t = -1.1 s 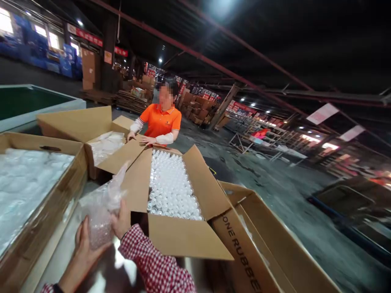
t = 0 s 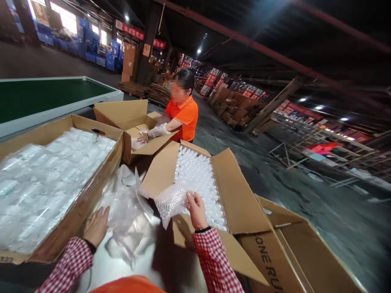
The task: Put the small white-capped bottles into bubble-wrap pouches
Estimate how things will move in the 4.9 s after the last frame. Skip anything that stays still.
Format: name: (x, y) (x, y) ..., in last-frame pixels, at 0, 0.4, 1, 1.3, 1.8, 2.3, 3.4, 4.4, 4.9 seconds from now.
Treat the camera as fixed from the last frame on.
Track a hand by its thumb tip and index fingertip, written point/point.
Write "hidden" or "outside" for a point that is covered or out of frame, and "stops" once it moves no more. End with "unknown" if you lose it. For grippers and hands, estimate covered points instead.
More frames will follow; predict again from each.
bubble-wrap pouch: (171, 201) (170, 213) (170, 224) (168, 224) (160, 245) (149, 257) (147, 253) (104, 268) (56, 152)
small white-capped bottle: hidden hidden hidden hidden hidden (177, 202) (149, 237) (105, 269) (56, 152)
left hand: (106, 224)/(110, 207) (122, 243)/(127, 230) (154, 225)/(147, 229) (155, 226)/(144, 208) (152, 242)/(150, 243) (145, 238)/(141, 244) (151, 221)/(145, 235) (111, 281)/(123, 229) (56, 160)/(56, 153)
right hand: (188, 194)/(187, 194) (184, 212)/(182, 210) (189, 215)/(188, 221) (156, 248)/(158, 231) (170, 219)/(166, 222) (175, 209)/(180, 205) (149, 241)/(142, 239) unknown

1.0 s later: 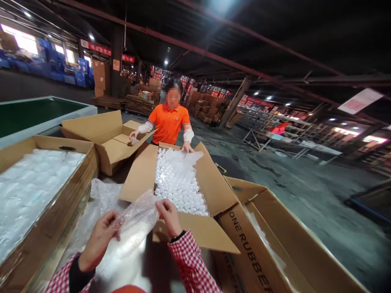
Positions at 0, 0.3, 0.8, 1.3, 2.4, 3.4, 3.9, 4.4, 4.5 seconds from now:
bubble-wrap pouch: (138, 215) (133, 214) (130, 237) (121, 253) (117, 248) (56, 258) (6, 172) (43, 182) (43, 182)
small white-capped bottle: hidden hidden hidden (156, 199) (120, 234) (57, 258) (6, 172) (43, 182) (43, 182)
left hand: (121, 219)/(117, 226) (121, 219)/(114, 208) (121, 236)/(123, 240) (117, 237)/(116, 245) (120, 218)/(116, 234) (62, 265)/(78, 223) (8, 181)/(9, 174) unknown
right hand: (156, 203)/(158, 210) (123, 238)/(126, 223) (141, 213)/(139, 218) (155, 207)/(159, 202) (120, 238)/(115, 239) unknown

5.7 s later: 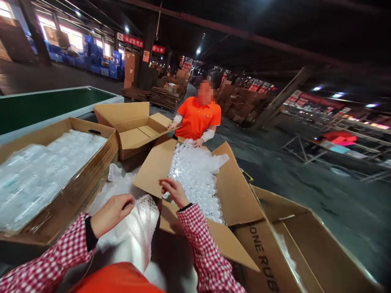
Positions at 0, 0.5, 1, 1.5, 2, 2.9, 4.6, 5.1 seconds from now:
bubble-wrap pouch: (141, 224) (117, 217) (129, 223) (123, 227) (123, 211) (66, 196) hidden hidden
small white-capped bottle: hidden (166, 191) (142, 203) (130, 216) (119, 213) (69, 190) hidden hidden
bubble-wrap pouch: hidden hidden hidden hidden hidden hidden (118, 219) (112, 225)
left hand: (135, 203)/(133, 209) (122, 197)/(127, 194) (133, 194)/(130, 201) (131, 203)/(128, 214) (123, 198)/(122, 210) (50, 195)/(67, 183) (104, 204)/(107, 194) (119, 209)/(122, 201)
right hand: (162, 185)/(157, 184) (166, 192)/(167, 189) (153, 208)/(155, 195) (129, 224)/(124, 215) (128, 236)/(145, 205) (65, 199)/(74, 179) unknown

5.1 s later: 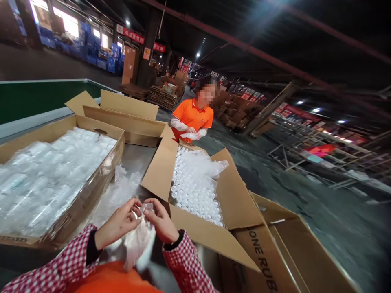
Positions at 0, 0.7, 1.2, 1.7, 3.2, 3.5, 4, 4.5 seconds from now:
bubble-wrap pouch: (138, 234) (139, 223) (135, 227) (138, 221) (144, 207) (134, 218) (138, 209) (111, 240)
small white-capped bottle: hidden hidden (177, 190) (158, 198) (141, 210) (136, 229) (135, 226) (111, 249)
left hand: (145, 218)/(144, 209) (141, 210)/(145, 212) (141, 208)/(133, 218) (143, 200)/(138, 208) (144, 198)/(139, 206) (128, 202)/(122, 208) (121, 226)/(121, 189) (93, 224)/(112, 216)
right hand: (144, 210)/(144, 205) (152, 205)/(150, 202) (175, 195)/(175, 192) (169, 202)/(171, 192) (150, 228)/(163, 200) (143, 224)/(135, 223) (156, 198)/(146, 199) (145, 243)/(135, 230)

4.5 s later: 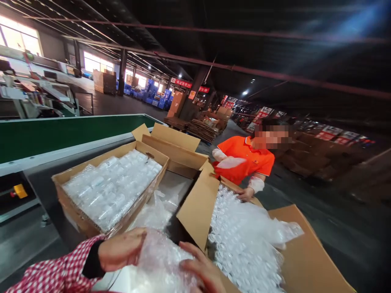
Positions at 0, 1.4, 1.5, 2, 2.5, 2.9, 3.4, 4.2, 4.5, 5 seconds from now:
bubble-wrap pouch: (162, 262) (126, 168) (125, 165) hidden hidden hidden hidden hidden hidden hidden
small white-capped bottle: (162, 273) (126, 168) (125, 165) hidden hidden hidden hidden hidden hidden hidden
bubble-wrap pouch: hidden hidden (156, 211) (189, 243) (187, 270) outside (181, 289) outside outside (191, 269)
small white-capped bottle: hidden hidden hidden hidden hidden hidden (220, 263) (196, 279) (185, 292) (186, 269)
right hand: (192, 287)/(182, 265) (155, 204)/(155, 201) (165, 198)/(163, 197) (215, 227)/(216, 209) (206, 276)/(210, 259) (218, 271)/(212, 269) (225, 273)/(217, 261) (204, 291)/(200, 270) (185, 290)/(185, 282) outside/(214, 278)

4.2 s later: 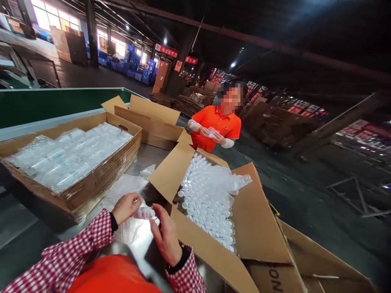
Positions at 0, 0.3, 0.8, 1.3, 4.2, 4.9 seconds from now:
bubble-wrap pouch: (133, 228) (137, 234) (140, 206) (128, 210) hidden hidden
small white-capped bottle: (145, 213) (141, 225) (136, 206) (123, 226) hidden hidden
bubble-wrap pouch: hidden hidden hidden hidden (133, 196) (127, 221)
left hand: (143, 199)/(139, 206) (148, 203)/(145, 211) (142, 189)/(139, 195) (110, 202)/(113, 170) (121, 214)/(121, 190) (135, 211)/(126, 214)
right hand: (151, 220)/(151, 207) (140, 224)/(142, 219) (148, 235)/(167, 213) (136, 218)/(133, 216) unknown

